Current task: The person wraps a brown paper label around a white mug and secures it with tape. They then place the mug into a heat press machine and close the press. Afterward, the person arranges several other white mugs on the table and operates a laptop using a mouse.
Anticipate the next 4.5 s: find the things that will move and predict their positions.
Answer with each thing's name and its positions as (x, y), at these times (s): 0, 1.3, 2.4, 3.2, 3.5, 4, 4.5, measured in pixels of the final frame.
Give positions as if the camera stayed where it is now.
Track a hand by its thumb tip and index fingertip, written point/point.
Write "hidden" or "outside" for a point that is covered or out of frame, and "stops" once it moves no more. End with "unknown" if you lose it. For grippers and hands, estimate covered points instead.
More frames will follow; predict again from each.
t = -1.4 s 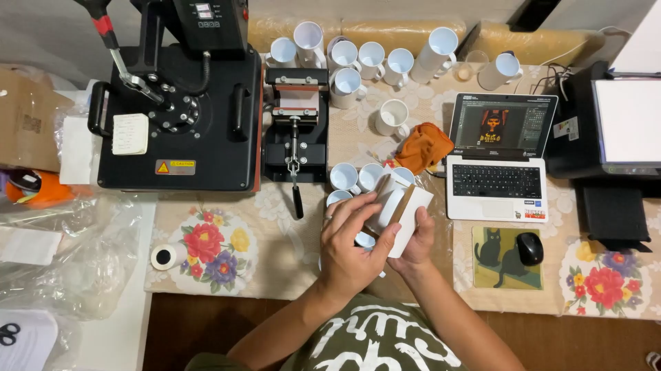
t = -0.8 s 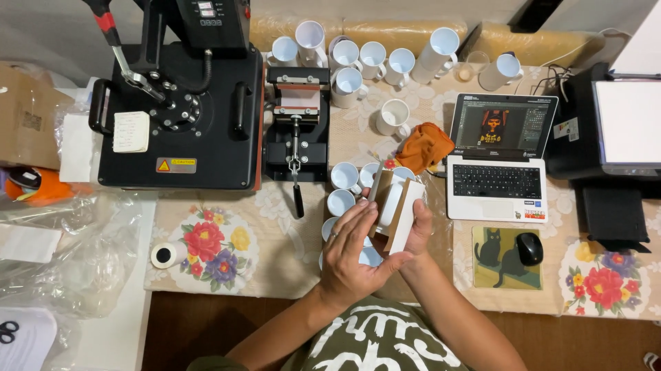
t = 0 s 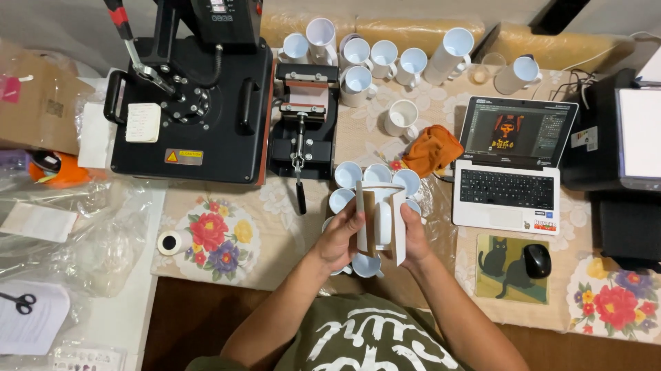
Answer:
white mug wrapped in paper: (380, 218) (279, 215) (275, 215) (312, 210) (309, 197) (290, 159) (323, 163)
left hand: (364, 212)/(377, 193) (268, 229)/(255, 195) (312, 245)/(292, 209) (338, 236)/(322, 208) (335, 224)/(319, 193) (289, 197)/(281, 132) (259, 40)/(234, 17)
right hand: (406, 203)/(376, 210) (297, 227)/(307, 218) (297, 232)/(303, 216) (335, 228)/(348, 211) (330, 211)/(344, 198) (302, 182)/(321, 176) (326, 173)/(345, 173)

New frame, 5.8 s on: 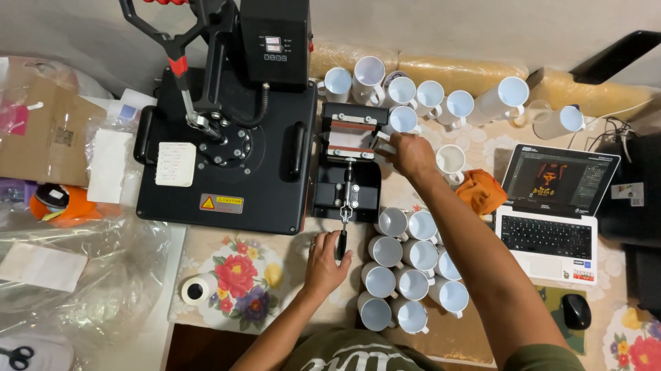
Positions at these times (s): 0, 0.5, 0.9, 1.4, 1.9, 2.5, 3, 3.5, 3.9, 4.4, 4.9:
white mug wrapped in paper: (370, 140) (369, 140) (370, 141) (365, 140) (352, 139) (344, 141) (356, 136) stops
black mug press lever: (341, 245) (341, 245) (342, 245) (342, 244) (343, 246) (342, 253) (348, 245) (350, 165) (348, 158) (349, 153) (353, 162)
left hand: (350, 253)/(340, 232) (350, 253)/(342, 233) (350, 254)/(341, 233) (349, 255)/(341, 232) (350, 259)/(338, 239) (356, 268)/(340, 246) (362, 264)/(347, 237) (370, 169)/(351, 154) (361, 155)/(347, 146) (361, 154)/(347, 144) (379, 246)/(366, 225)
right hand: (388, 160)/(394, 149) (391, 155)/(393, 144) (392, 158)/(394, 147) (382, 154)/(385, 141) (359, 149)/(360, 138) (350, 145)/(358, 139) (391, 125)/(396, 113) (399, 232)/(404, 222) (432, 262)/(435, 254) (438, 310)/(436, 304) (450, 368)/(451, 362)

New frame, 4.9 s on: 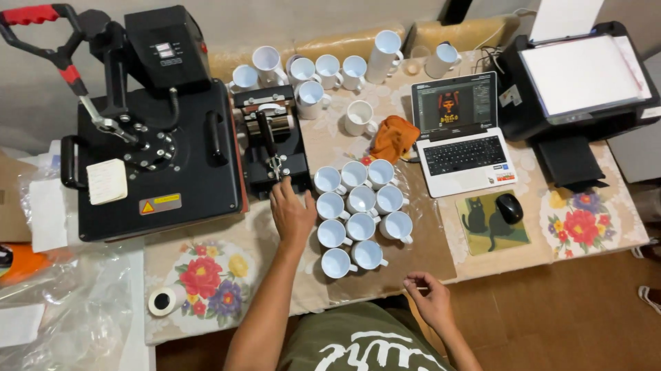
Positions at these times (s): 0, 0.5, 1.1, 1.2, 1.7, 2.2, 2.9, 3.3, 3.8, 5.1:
white mug with cream interior: (358, 116) (358, 116) (358, 116) (358, 116) (358, 116) (358, 116) (358, 116) (358, 116) (364, 116) (347, 94)
left hand: (307, 192)/(289, 177) (402, 237)/(393, 219) (453, 228)/(440, 211) (449, 231)/(437, 213) (441, 266)/(432, 212) (436, 243)/(430, 213) (452, 217)/(446, 212) (402, 147)/(399, 149) (386, 119)/(386, 126) (385, 83)/(372, 87)
right hand: (406, 282)/(408, 279) (437, 268)/(435, 263) (509, 222)/(514, 207) (503, 221)/(512, 197) (502, 224)/(512, 192) (503, 224)/(514, 190) (483, 241)/(474, 216) (481, 252)/(476, 215) (492, 253)/(480, 212) (498, 243)/(477, 214)

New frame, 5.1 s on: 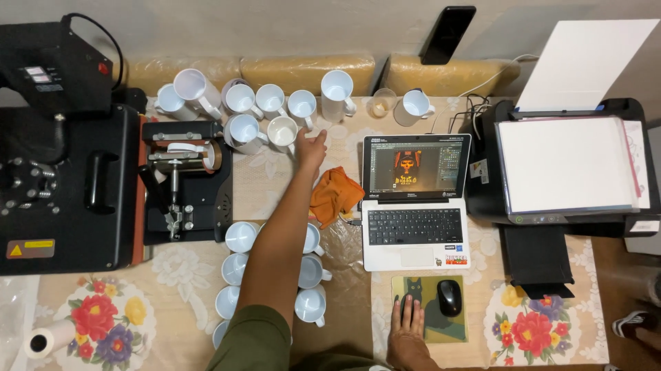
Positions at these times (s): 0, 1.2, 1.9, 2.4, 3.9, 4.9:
white mug with bluish interior: (303, 107) (330, 216) (367, 269) (378, 289) (352, 266) (308, 187)
left hand: (323, 130)/(312, 128) (329, 240)/(324, 250) (347, 290)/(351, 295) (358, 309)/(363, 302) (356, 288)/(352, 299) (303, 209)/(303, 216)
right hand: (406, 351)/(399, 303) (406, 356)/(398, 303) (419, 314)/(422, 313) (428, 335)/(426, 335) (400, 339)/(410, 337) (387, 345)/(396, 345)

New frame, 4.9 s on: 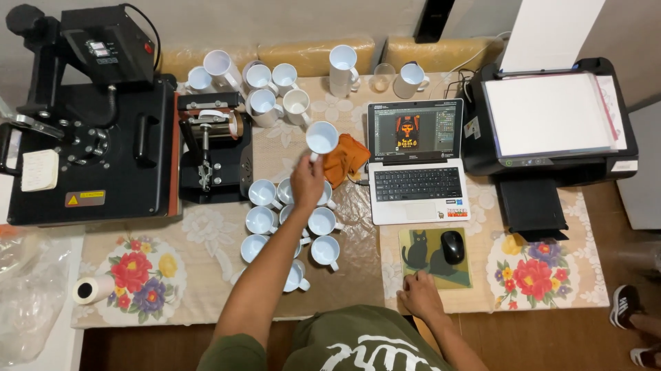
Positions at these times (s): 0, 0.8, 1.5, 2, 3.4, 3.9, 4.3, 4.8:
white mug with bluish interior: (322, 139) (297, 147) stops
left hand: (319, 157)/(319, 166) (288, 158)/(286, 161) (388, 240)/(388, 228) (380, 265)/(375, 241) (385, 266)/(379, 240) (385, 264)/(378, 238) (384, 263)/(378, 243) (386, 263)/(379, 244)
right hand: (399, 290)/(406, 290) (399, 288)/(406, 289) (404, 277)/(410, 286) (407, 284)/(411, 285) stops

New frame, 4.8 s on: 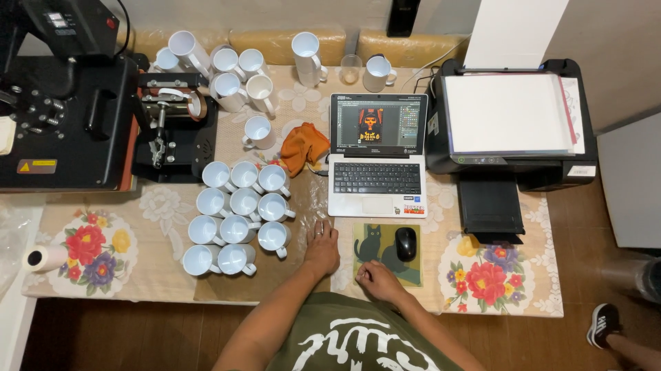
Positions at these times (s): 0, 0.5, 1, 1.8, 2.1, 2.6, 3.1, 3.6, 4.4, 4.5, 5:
left hand: (336, 253)/(332, 234) (333, 255)/(332, 235) (331, 251)/(332, 235) (332, 251)/(333, 237) (333, 252)/(332, 235) (329, 254)/(329, 236) (321, 267)/(327, 245) (327, 254)/(330, 243) (328, 247)/(329, 239) stops
right hand: (357, 279)/(360, 277) (357, 278)/(360, 276) (357, 278)/(360, 277) (357, 277)/(361, 275) (357, 278)/(359, 276) (363, 270)/(367, 263) (393, 260)/(400, 236) (395, 262)/(403, 236) stops

